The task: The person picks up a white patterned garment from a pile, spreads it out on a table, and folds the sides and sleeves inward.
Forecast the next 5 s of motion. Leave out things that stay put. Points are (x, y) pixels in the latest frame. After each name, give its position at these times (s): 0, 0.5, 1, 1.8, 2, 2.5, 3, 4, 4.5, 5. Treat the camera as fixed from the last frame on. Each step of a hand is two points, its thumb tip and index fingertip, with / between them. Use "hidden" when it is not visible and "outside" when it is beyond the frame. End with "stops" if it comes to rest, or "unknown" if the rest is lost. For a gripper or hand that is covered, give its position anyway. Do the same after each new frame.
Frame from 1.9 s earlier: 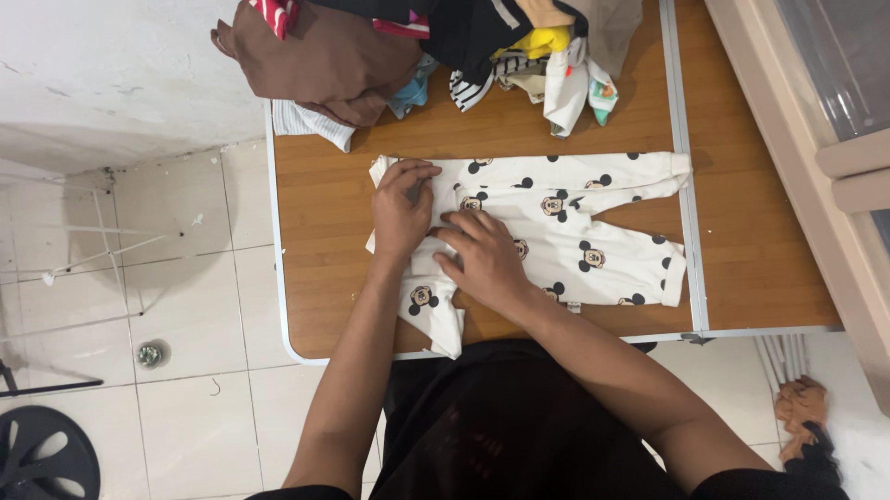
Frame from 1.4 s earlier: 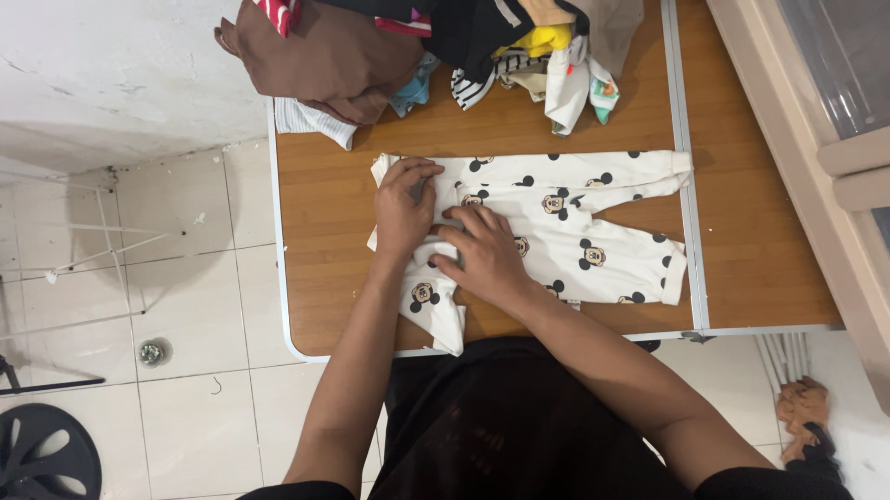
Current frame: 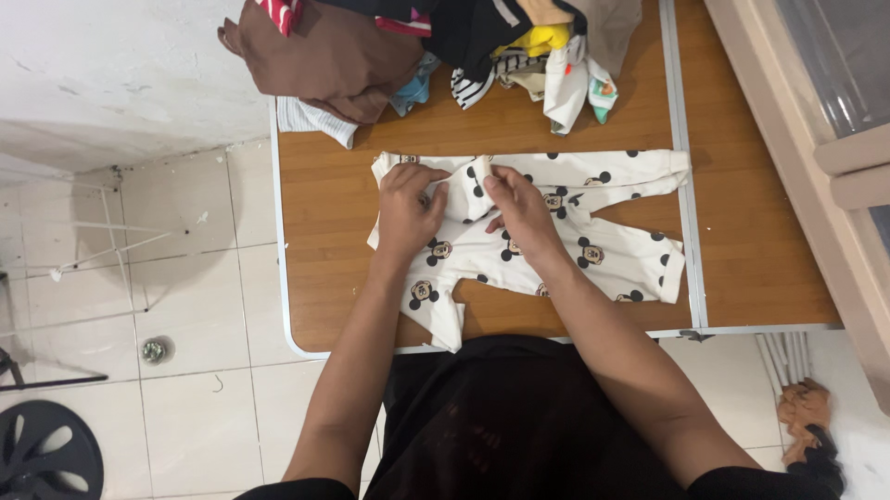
white Mickey Mouse baby romper: (506, 233) (517, 228) (518, 229) (519, 228) (517, 230) (525, 231) (526, 227) (529, 227) (524, 217) (520, 216)
left hand: (444, 184)/(441, 176) (445, 178)/(446, 165) (426, 161)/(425, 154) (467, 194)/(464, 159) (447, 186)/(437, 147) (472, 192)/(468, 155) (458, 187)/(447, 147) (499, 272)/(489, 239) (490, 238)/(484, 235) (453, 255)/(473, 237)
right hand: (489, 180)/(483, 173) (511, 180)/(519, 190) (520, 177)/(537, 184) (475, 209)/(483, 165) (483, 208)/(497, 162) (469, 202)/(474, 160) (492, 214)/(500, 169) (510, 233)/(507, 208) (520, 258)/(510, 237) (562, 243)/(525, 230)

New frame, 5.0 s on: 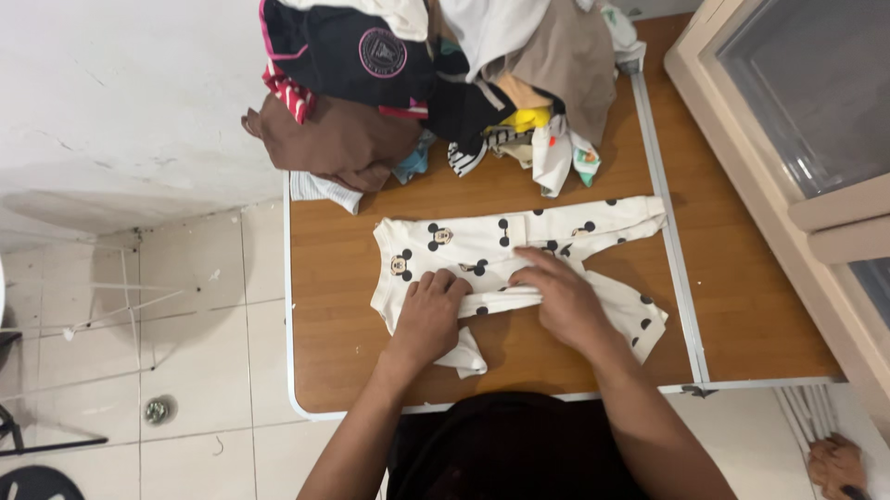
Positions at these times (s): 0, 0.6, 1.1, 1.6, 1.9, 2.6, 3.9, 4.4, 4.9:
white Mickey Mouse baby romper: (509, 269) (512, 270) (511, 254) (516, 249) (516, 248) (516, 248) (518, 250) (520, 249) (528, 246)
left hand: (447, 308)/(466, 290) (397, 333)/(405, 320) (354, 294)/(355, 250) (391, 272)/(368, 219) (396, 271)/(370, 220) (394, 259)/(384, 221) (457, 267)/(412, 233) (434, 271)/(406, 236) (416, 286)/(399, 267)
right hand: (550, 294)/(515, 282) (642, 293)/(625, 276) (661, 267)/(661, 253) (639, 219)/(657, 205) (641, 235)/(659, 214) (635, 235)/(657, 211) (549, 237)/(570, 205) (571, 232)/(590, 201) (447, 276)/(445, 236)

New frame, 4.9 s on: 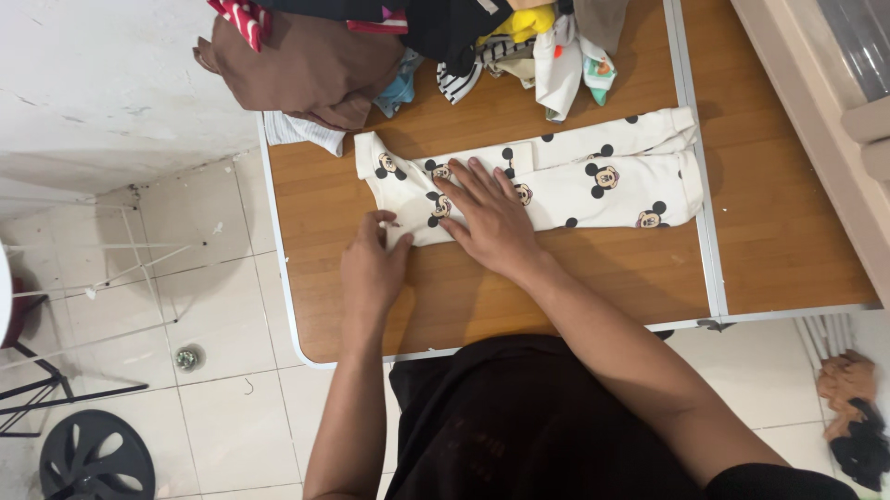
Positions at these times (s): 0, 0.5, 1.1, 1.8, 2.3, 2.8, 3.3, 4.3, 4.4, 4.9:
left hand: (410, 235)/(391, 215) (387, 229)/(375, 216) (406, 211)/(389, 195) (381, 175)/(375, 139) (390, 147)/(376, 117) (398, 131)/(389, 98) (448, 183)/(439, 139) (424, 198)/(417, 178) (422, 197)/(412, 176) (426, 199)/(403, 163)

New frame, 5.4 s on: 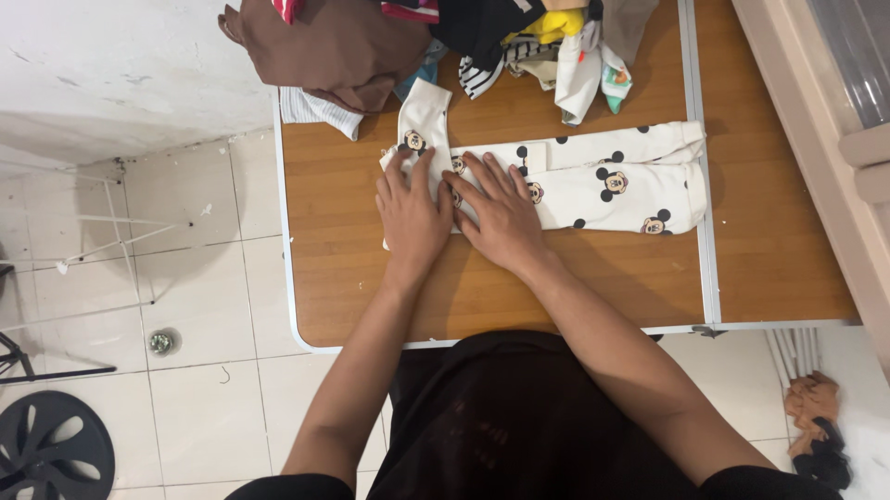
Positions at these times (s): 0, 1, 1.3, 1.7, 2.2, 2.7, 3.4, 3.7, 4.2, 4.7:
left hand: (441, 186)/(428, 150) (425, 165)/(420, 129) (439, 183)/(451, 152) (452, 190)/(473, 175) (426, 212)/(452, 195) (442, 219)/(450, 202) (468, 215)/(483, 175) (501, 214)/(497, 170) (559, 194)/(568, 158) (622, 164)/(618, 152)
right hand: (457, 215)/(448, 175) (456, 211)/(455, 173) (469, 174)/(481, 139) (476, 141)/(492, 99) (537, 186)/(537, 149) (537, 200)/(546, 160) (539, 186)/(555, 155) (535, 193)/(540, 164) (686, 172)/(704, 158) (694, 153)/(705, 153)

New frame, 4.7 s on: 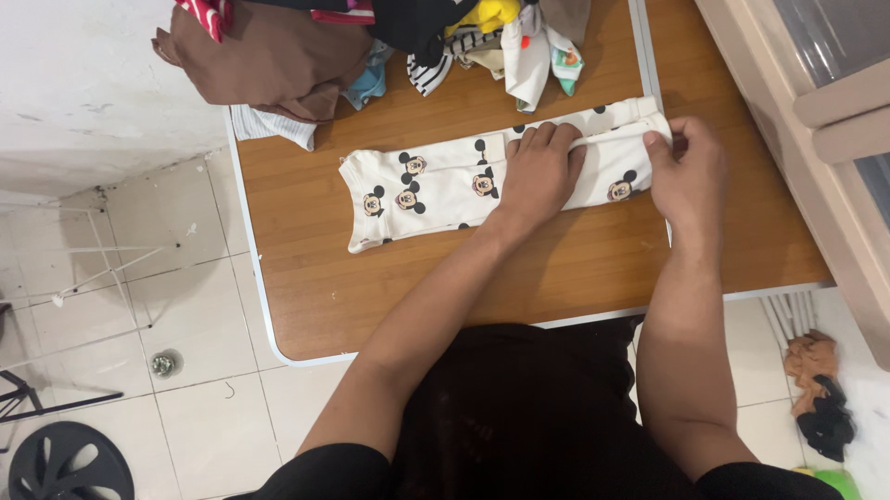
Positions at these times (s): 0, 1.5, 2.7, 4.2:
left hand: (581, 153)/(575, 141) (487, 195)/(460, 152) (431, 201)/(386, 160) (514, 202)/(502, 161)
right hand: (649, 135)/(662, 134) (541, 162)/(568, 123) (604, 141)/(663, 97) (581, 114)/(600, 92)

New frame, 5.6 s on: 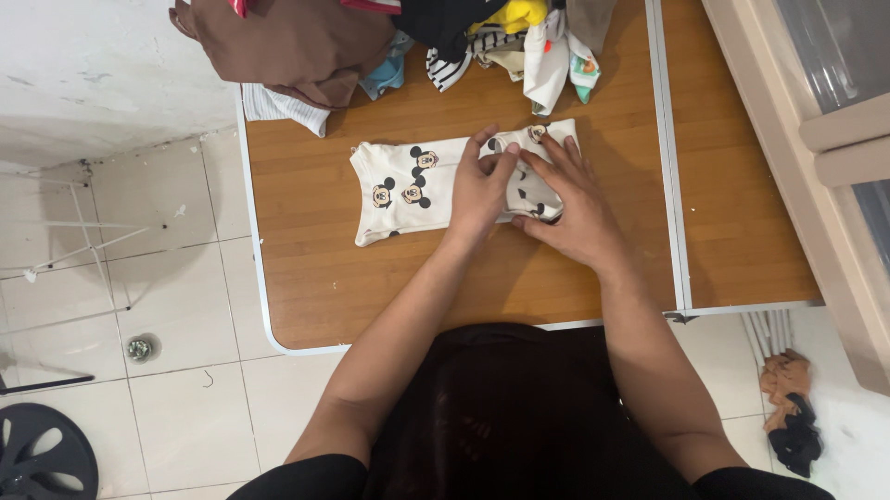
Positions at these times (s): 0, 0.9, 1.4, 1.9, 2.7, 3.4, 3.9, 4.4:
left hand: (514, 148)/(497, 128) (513, 168)/(503, 125) (510, 171)/(508, 126) (517, 179)/(511, 135) (516, 213)/(518, 191) (516, 165)/(503, 145) (505, 139)/(494, 124) (513, 145)/(504, 128)
right hand: (516, 224)/(524, 150) (507, 234)/(519, 154) (502, 228)/(519, 152) (515, 225)/(524, 155) (541, 210)/(538, 193) (544, 158)/(542, 144) (522, 175)/(533, 153) (515, 186)/(532, 159)

